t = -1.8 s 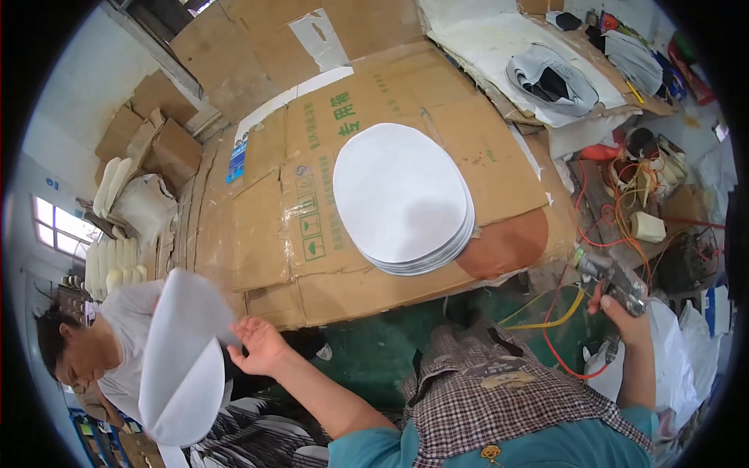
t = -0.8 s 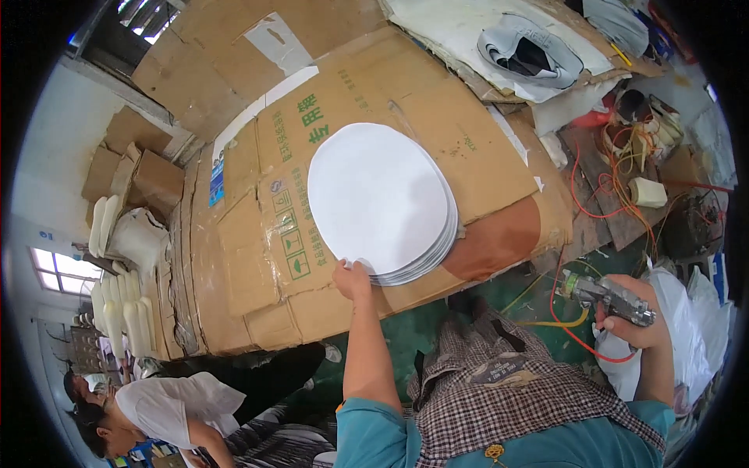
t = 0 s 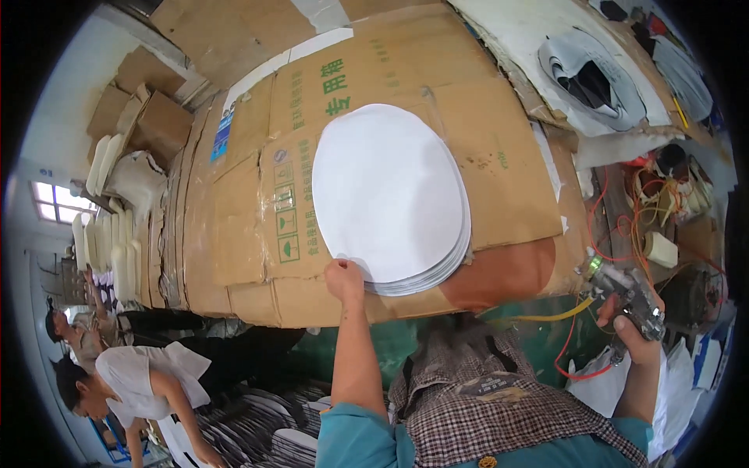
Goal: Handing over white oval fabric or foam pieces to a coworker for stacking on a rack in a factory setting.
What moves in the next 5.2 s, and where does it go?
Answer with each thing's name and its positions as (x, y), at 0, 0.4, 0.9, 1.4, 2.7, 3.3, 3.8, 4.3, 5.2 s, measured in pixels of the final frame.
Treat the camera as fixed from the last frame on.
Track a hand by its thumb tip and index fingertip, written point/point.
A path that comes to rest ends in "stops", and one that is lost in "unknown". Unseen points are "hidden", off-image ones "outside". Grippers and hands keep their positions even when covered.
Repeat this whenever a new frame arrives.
metal spray gun: (627, 294) (609, 286) (601, 284) (567, 366) (577, 428) (591, 416) (594, 415) (608, 375) (614, 347)
white oval fabric piece: (387, 193) (383, 188) (372, 185) (382, 182) (235, 435) (163, 429) hidden hidden hidden
white oval fabric piece: hidden hidden (365, 299) (365, 299) (365, 299) (365, 299) (365, 299) (359, 239) (368, 220)
left hand: (350, 262)/(346, 267) (346, 260)/(343, 260) (345, 235)/(339, 245) (338, 230)/(349, 242) (192, 346)/(205, 338) (209, 353)/(212, 339) (268, 308)/(272, 304) (351, 261)/(346, 256) (350, 247)/(349, 248)
right hand: (618, 323)/(619, 281) (609, 311)/(605, 269) (600, 312)/(596, 261) (559, 393)/(569, 340) (553, 449)/(574, 408) (569, 434)/(591, 390) (576, 438)/(600, 389) (588, 398)/(606, 347) (595, 377)/(608, 326)

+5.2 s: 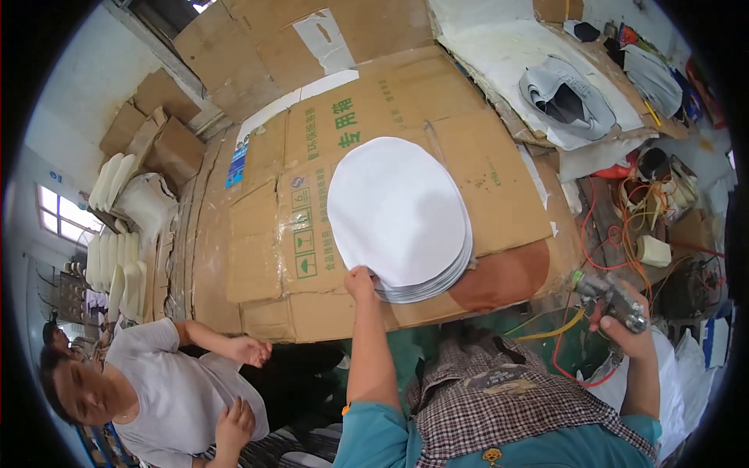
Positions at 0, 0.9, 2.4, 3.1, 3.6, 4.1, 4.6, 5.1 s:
metal spray gun: (611, 300) (609, 327) (609, 324) (609, 286) (603, 311) (603, 332) (596, 364) (604, 355)
white oval fabric piece: (396, 212) (291, 340) hidden hidden hidden hidden hidden hidden
white oval fabric piece: hidden (397, 222) (397, 214) (397, 214) (396, 212) (325, 265) (265, 346) (257, 347)
left hand: (364, 265)/(363, 267) (198, 315)/(227, 298) (363, 278)/(359, 272) (366, 270)/(365, 275) (372, 267)/(367, 270) (250, 269)/(258, 242) (210, 347)/(218, 327) (196, 361)/(194, 341)
right hand: (601, 327)/(602, 286) (598, 351)/(601, 307) (597, 350)/(604, 312) (600, 310)/(600, 280) (596, 333)/(596, 293) (594, 355)/(595, 310) (587, 389)/(592, 346) (589, 377)/(599, 336)

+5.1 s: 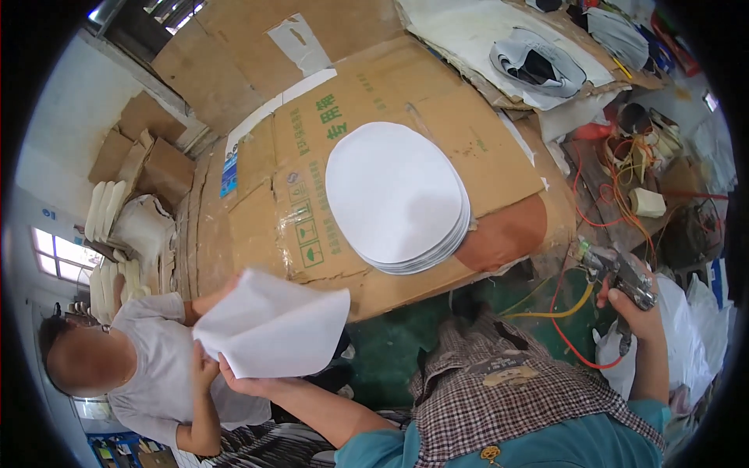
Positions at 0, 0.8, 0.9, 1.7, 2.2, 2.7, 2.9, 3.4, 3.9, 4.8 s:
metal spray gun: (618, 273) (607, 267) (614, 260) (604, 222) (596, 250) (546, 198) (498, 173) (489, 187) stops
white oval fabric piece: (393, 192) (393, 192) (396, 187) (394, 179) (388, 183) (396, 166) (395, 155) (291, 236) (318, 244) (300, 241)
left hand: (211, 359)/(207, 339) (354, 258)/(349, 253) (363, 252)/(355, 246) (361, 251)/(362, 255) (381, 250)/(370, 251) (360, 237)/(350, 225) (320, 203)/(314, 195) (195, 271)/(200, 235) (213, 233)/(218, 210) (255, 191)/(249, 179)
right hand: (610, 294)/(609, 256) (600, 297)/(596, 256) (610, 281)/(605, 242) (606, 240)/(594, 211) (599, 274)/(586, 238) (542, 214)/(540, 180) (503, 186)/(500, 160) (531, 90)/(535, 75) (528, 86)/(532, 67) (540, 67)/(525, 49)

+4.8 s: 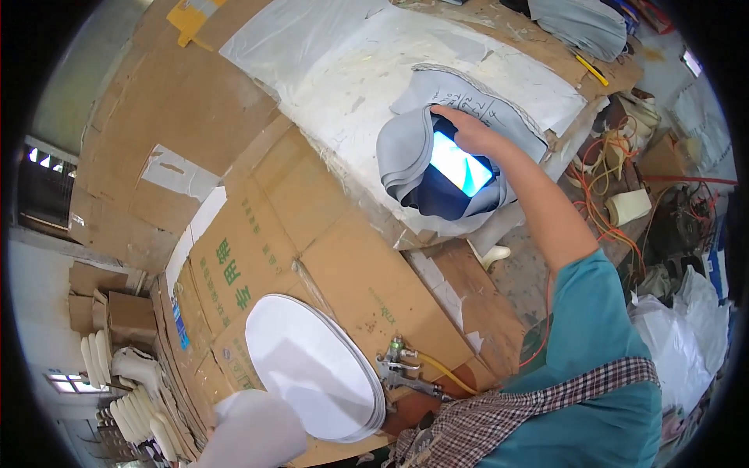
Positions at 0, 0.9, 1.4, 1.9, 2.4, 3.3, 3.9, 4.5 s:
metal spray gun: (401, 369) (397, 358) (423, 389) outside outside outside outside outside
white oval fabric piece: (255, 431) outside outside hidden hidden hidden hidden hidden
left hand: outside (368, 393)/(345, 384) (386, 408)/(364, 397) (353, 447)/(346, 441) (362, 452)/(356, 449) (349, 453)/(344, 450) (320, 424)/(317, 420) (316, 414)/(315, 414)
right hand: (462, 136)/(432, 111) (417, 383)/(401, 365) (430, 405)/(413, 379) outside outside outside outside outside

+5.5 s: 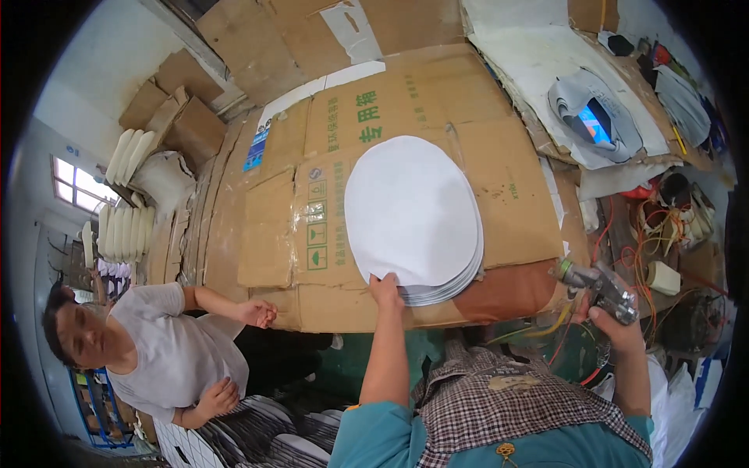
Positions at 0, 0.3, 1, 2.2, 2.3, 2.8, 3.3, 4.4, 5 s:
metal spray gun: (599, 288) (608, 305) (600, 364) (601, 344) (615, 323) (618, 298) (614, 329) (610, 358) (612, 354)
white oval fabric piece: (411, 212) (385, 207) (247, 378) hidden hidden hidden hidden hidden hidden
white oval fabric piece: hidden (412, 244) (412, 244) (412, 244) (405, 234) (415, 218) (418, 213) (268, 327) (194, 416)
left hand: (393, 275)/(381, 266) (323, 231)/(312, 212) (207, 359)/(212, 326) (350, 281)/(351, 277) (364, 274)/(362, 270) (375, 273)/(372, 276) (379, 264)/(371, 264) (220, 340)/(221, 321) (264, 322)/(262, 312)
right hand: (592, 313)/(590, 274) (606, 326)/(604, 281) (590, 386)/(595, 340) (588, 376)/(594, 328) (604, 349)/(611, 299) (607, 322)/(611, 277) (609, 353)/(609, 310) (604, 377)/(610, 332) (600, 379)/(606, 336)

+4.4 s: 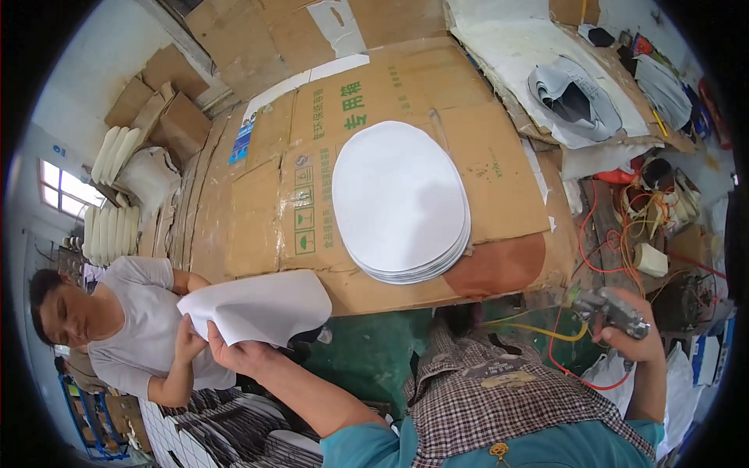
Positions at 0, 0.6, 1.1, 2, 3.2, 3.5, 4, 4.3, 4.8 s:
metal spray gun: (611, 311) (612, 306) (608, 325) (605, 279) (588, 237) (578, 239) (593, 282) (598, 288) (603, 299)
white oval fabric piece: (258, 308) (184, 409) hidden hidden hidden hidden hidden hidden hidden
white oval fabric piece: (398, 197) (398, 197) (398, 197) (403, 190) (349, 195) (304, 285) (224, 272) (163, 367) (163, 367)
left hand: (208, 324)/(209, 305) (253, 308)/(250, 298) (342, 263)/(336, 258) (360, 255)/(359, 258) (344, 188)/(319, 176) (246, 271)/(251, 251) (211, 334)/(204, 325) (245, 337)/(252, 326) (290, 299)/(294, 299)
right hand: (607, 329)/(606, 287) (604, 332)/(603, 290) (605, 351)/(605, 305) (604, 302)/(596, 266) (593, 249)/(586, 242) (589, 250)/(579, 244) (589, 302)/(585, 263) (590, 316)/(589, 267) (595, 324)/(599, 281)

